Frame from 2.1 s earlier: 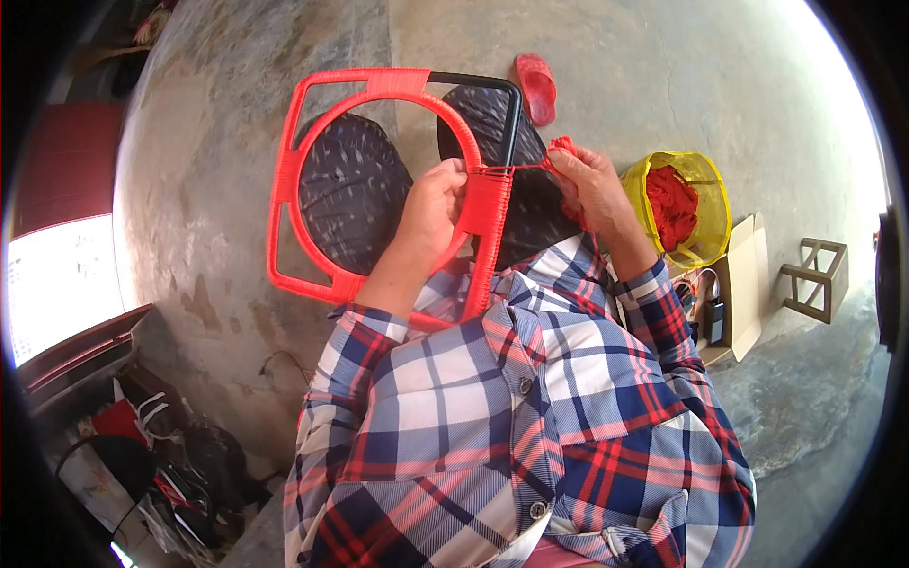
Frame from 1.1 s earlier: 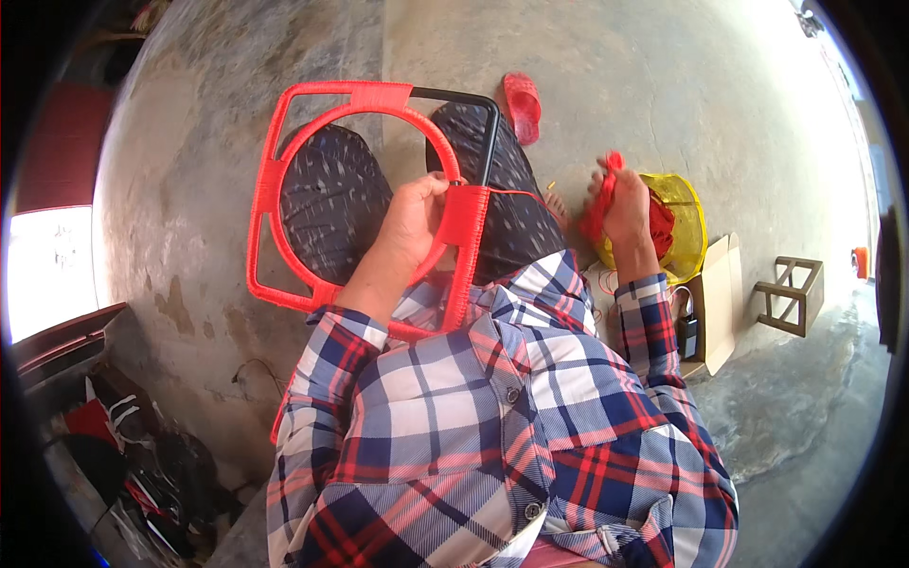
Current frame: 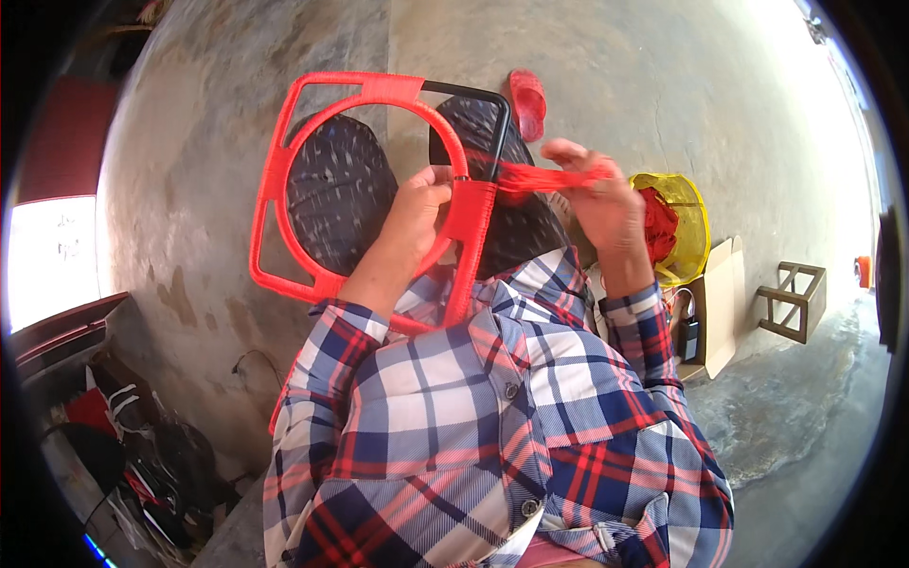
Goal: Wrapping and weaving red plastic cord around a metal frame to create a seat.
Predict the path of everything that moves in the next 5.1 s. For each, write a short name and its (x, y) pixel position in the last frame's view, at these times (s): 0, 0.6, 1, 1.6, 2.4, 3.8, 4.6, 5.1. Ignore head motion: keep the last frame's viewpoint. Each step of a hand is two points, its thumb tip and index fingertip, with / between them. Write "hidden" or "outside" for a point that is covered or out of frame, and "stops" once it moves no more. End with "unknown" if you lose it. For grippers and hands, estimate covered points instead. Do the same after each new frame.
bundle of red plastic cord: (551, 177) (543, 196) (552, 198) (707, 211) (472, 154) (564, 190) (561, 206) (558, 138)
left hand: (461, 191)/(463, 172) (447, 168)/(453, 169) (479, 190)/(483, 180) (442, 175)/(451, 171) (450, 165)/(451, 176) (453, 180)/(469, 173) (453, 182)/(464, 177) (434, 168)/(450, 166)
right hand: (575, 179)/(571, 178) (521, 175)/(523, 175) (532, 186)/(531, 172) (732, 189)/(728, 181) (480, 175)/(477, 134) (545, 179)/(550, 191) (542, 207)/(553, 222) (559, 154)/(553, 128)

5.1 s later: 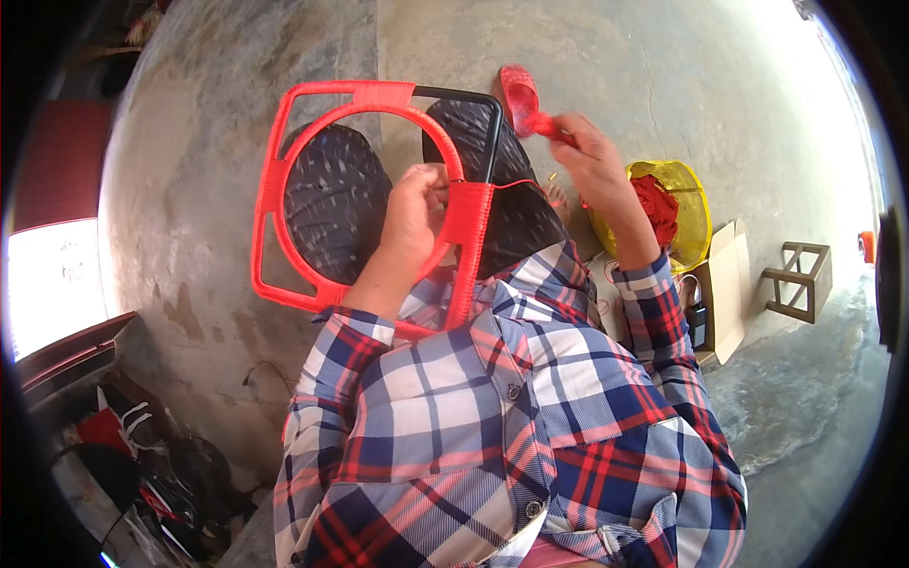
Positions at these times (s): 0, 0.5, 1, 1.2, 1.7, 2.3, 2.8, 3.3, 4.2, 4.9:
bundle of red plastic cord: (551, 132) (440, 143) (511, 168) (656, 219) (531, 175) (560, 186) (701, 179) (515, 208) (584, 188) (543, 173)
left hand: (429, 171)/(445, 168) (452, 186)/(450, 169) (461, 187)/(466, 167) (447, 179)/(457, 161) (442, 167)/(459, 167) (456, 178)/(466, 173) (455, 176)/(468, 176) (456, 186)/(467, 176) (414, 159)/(425, 161) (441, 178)/(468, 168)
right hand: (552, 148)/(545, 123) (498, 179)/(509, 169) (542, 168)/(538, 168) (697, 189)/(679, 176) (518, 169)/(513, 157) (552, 173)/(552, 150) (712, 141)/(708, 135) (508, 227)/(491, 203) (604, 178)/(600, 170) (521, 172)/(522, 180)

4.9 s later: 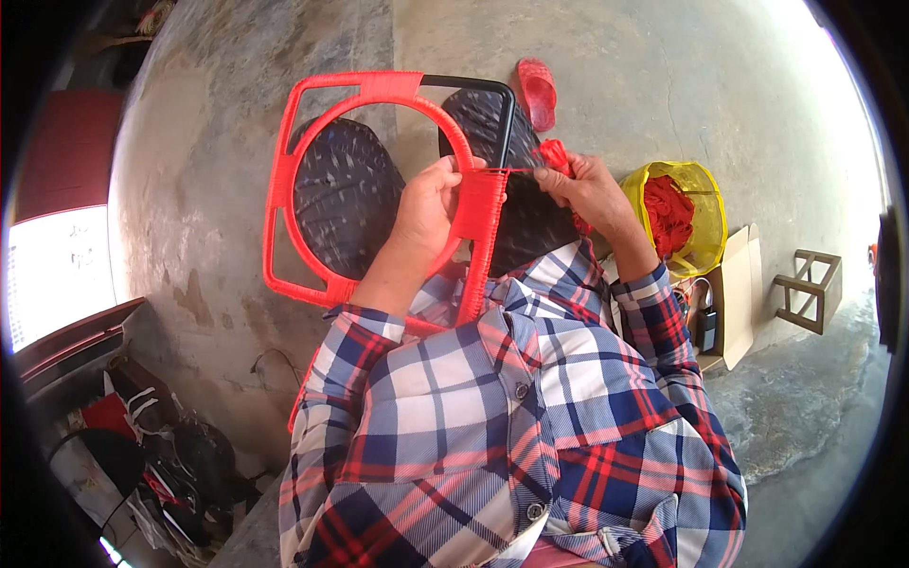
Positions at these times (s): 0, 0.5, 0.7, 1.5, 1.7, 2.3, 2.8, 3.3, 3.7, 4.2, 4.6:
metal seat frame wrapped in red cord: (385, 197) (385, 195) (384, 194) (384, 197) (384, 197) (380, 198) (385, 194) (382, 193) (373, 198) (341, 208) (367, 202)
bundle of red plastic cord: (561, 170) (559, 176) (556, 177) (554, 177) (558, 171) (587, 173) (502, 122) (501, 109) (706, 236) (763, 236) (498, 160)
left hand: (456, 172)/(484, 163) (457, 170)/(482, 164) (457, 168)/(481, 162) (462, 171)/(482, 167) (461, 171)/(479, 167) (455, 166)/(473, 156) (441, 152)/(466, 121) (466, 142)/(491, 138) (481, 155)/(487, 162) (430, 146)/(438, 147) (458, 164)/(456, 168)
right hand: (538, 169)/(539, 176) (539, 183)/(549, 197) (536, 185)/(549, 200) (533, 186)/(547, 202) (537, 182)/(550, 203) (575, 159)/(571, 149) (484, 131)/(485, 120) (516, 162)/(528, 155) (716, 254)/(711, 219) (788, 231)/(783, 212) (498, 180)/(484, 151)

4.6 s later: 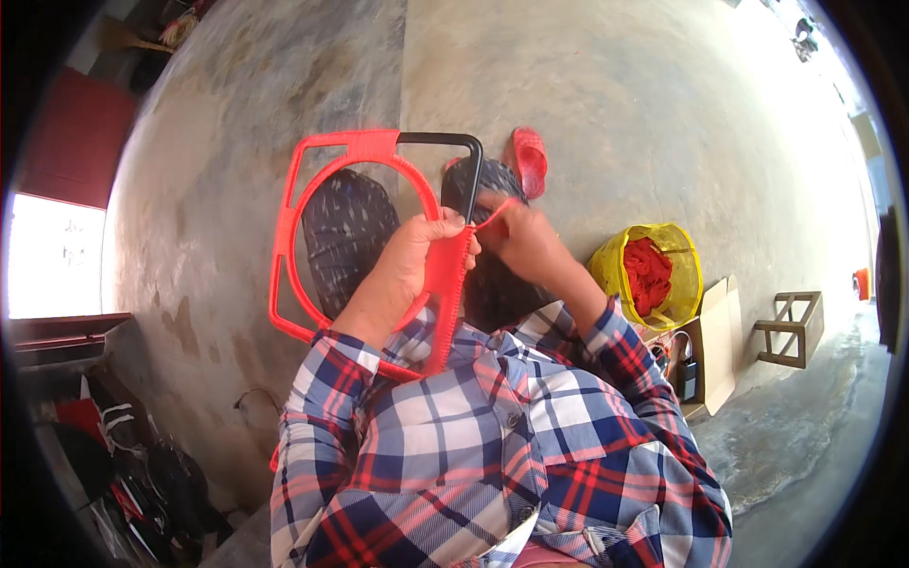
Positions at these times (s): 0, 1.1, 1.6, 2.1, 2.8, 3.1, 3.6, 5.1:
bundle of red plastic cord: (493, 220) (628, 325) (460, 170) (472, 150) (751, 350) (531, 286) (492, 172) (560, 192)
left hand: (458, 220)/(455, 224) (450, 203)/(456, 203) (428, 199)/(422, 172) (436, 193)/(468, 179) (462, 195)/(465, 207) (461, 216)/(461, 218) (473, 219)/(473, 218) (456, 215)/(464, 207)
right hand: (491, 239)/(480, 212) (632, 292)/(632, 303) (475, 167)/(469, 160) (492, 207)/(502, 198) (789, 315)/(784, 306) (554, 293)/(546, 283) (472, 175)/(467, 159) (556, 191)/(554, 190)

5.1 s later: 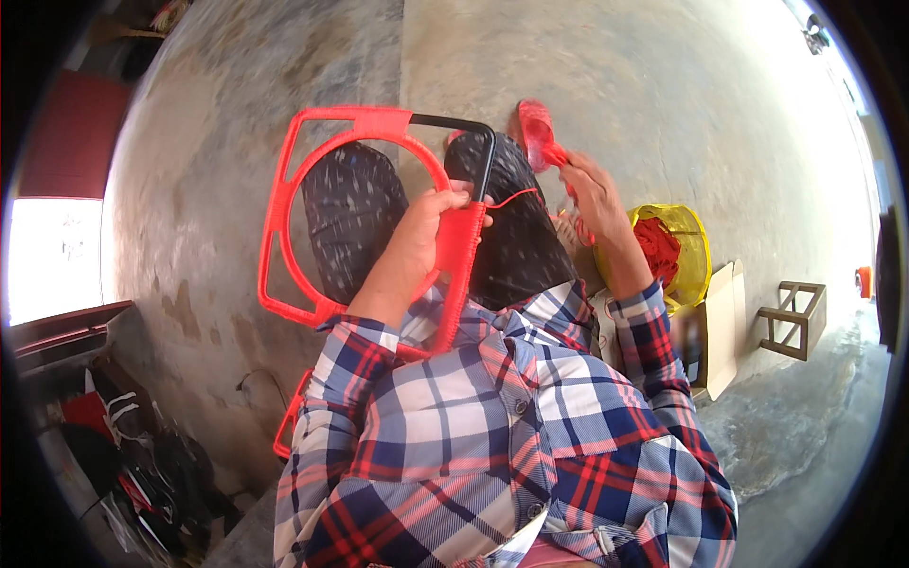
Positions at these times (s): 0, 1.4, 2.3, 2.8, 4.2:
metal seat frame wrapped in red cord: (372, 226) (371, 224) (360, 221) (361, 210) (365, 233)
bundle of red plastic cord: (567, 173) (603, 217) (516, 248) (482, 158) (579, 221)
right hand: (563, 172)/(560, 171) (594, 191)/(588, 188) (501, 246)/(485, 229) (469, 164)/(463, 142) (577, 203)/(568, 196)

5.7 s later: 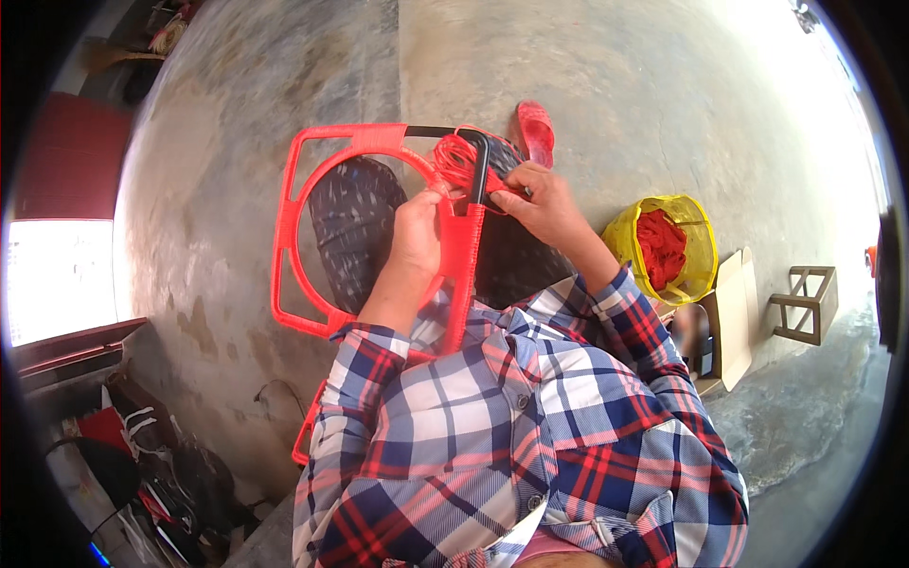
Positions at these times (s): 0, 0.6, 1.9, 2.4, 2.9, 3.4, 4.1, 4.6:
bundle of red plastic cord: (462, 165) (696, 215) (482, 179) (624, 201) (539, 198) (570, 202) (487, 147) (634, 238)
left hand: (437, 189)/(461, 181) (470, 196)/(474, 205) (465, 201)/(469, 203) (460, 198)/(461, 199) (466, 199)/(467, 198) (457, 195)/(463, 194) (428, 184)/(451, 168) (464, 200)/(474, 207)
right hand: (499, 203)/(513, 205) (694, 189)/(688, 169) (464, 176)/(462, 157) (639, 182)/(627, 182) (535, 197)/(525, 193) (550, 192)/(549, 192) (514, 159)/(521, 157) (653, 222)/(656, 214)

